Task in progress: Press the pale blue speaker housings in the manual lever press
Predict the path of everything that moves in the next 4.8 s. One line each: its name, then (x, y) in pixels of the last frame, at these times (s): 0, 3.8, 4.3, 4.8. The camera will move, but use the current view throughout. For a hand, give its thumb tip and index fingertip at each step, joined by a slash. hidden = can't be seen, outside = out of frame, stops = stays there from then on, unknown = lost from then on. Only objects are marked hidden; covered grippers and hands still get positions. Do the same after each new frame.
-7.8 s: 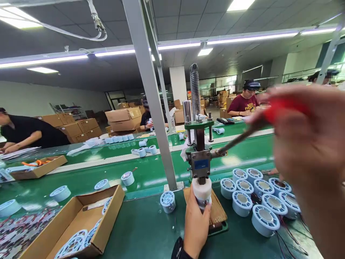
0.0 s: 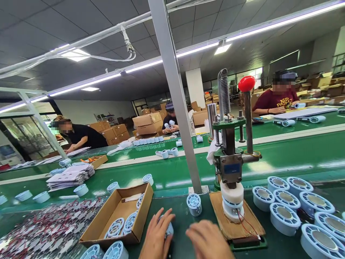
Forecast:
pale blue speaker housing: (194, 204) (168, 220) (165, 220) (165, 220)
pale blue speaker housing: (168, 228) (143, 241) stops
pale blue speaker housing: (93, 254) (93, 254) (93, 254) outside
right hand: (196, 240)/(190, 235) (175, 227)/(169, 217) (169, 244)/(156, 232) unknown

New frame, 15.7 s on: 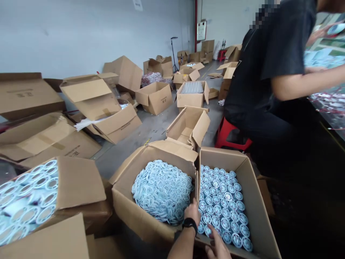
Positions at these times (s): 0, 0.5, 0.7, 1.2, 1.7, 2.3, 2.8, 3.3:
cardboard box of blue grilles: (156, 194) (157, 192) (157, 187) (159, 192) (157, 189) (159, 180) (159, 182) (160, 186)
left hand: (200, 209)/(195, 203) (196, 214)/(193, 203) (193, 211)/(192, 203) (192, 219)/(192, 208) (179, 189)/(179, 189) (185, 199)/(183, 198) (187, 191)/(185, 191) (190, 202)/(188, 201)
right hand: (211, 249)/(207, 227) (203, 197)/(203, 184) (196, 178)/(193, 167) (188, 171)/(190, 171) (193, 172)/(192, 170) stops

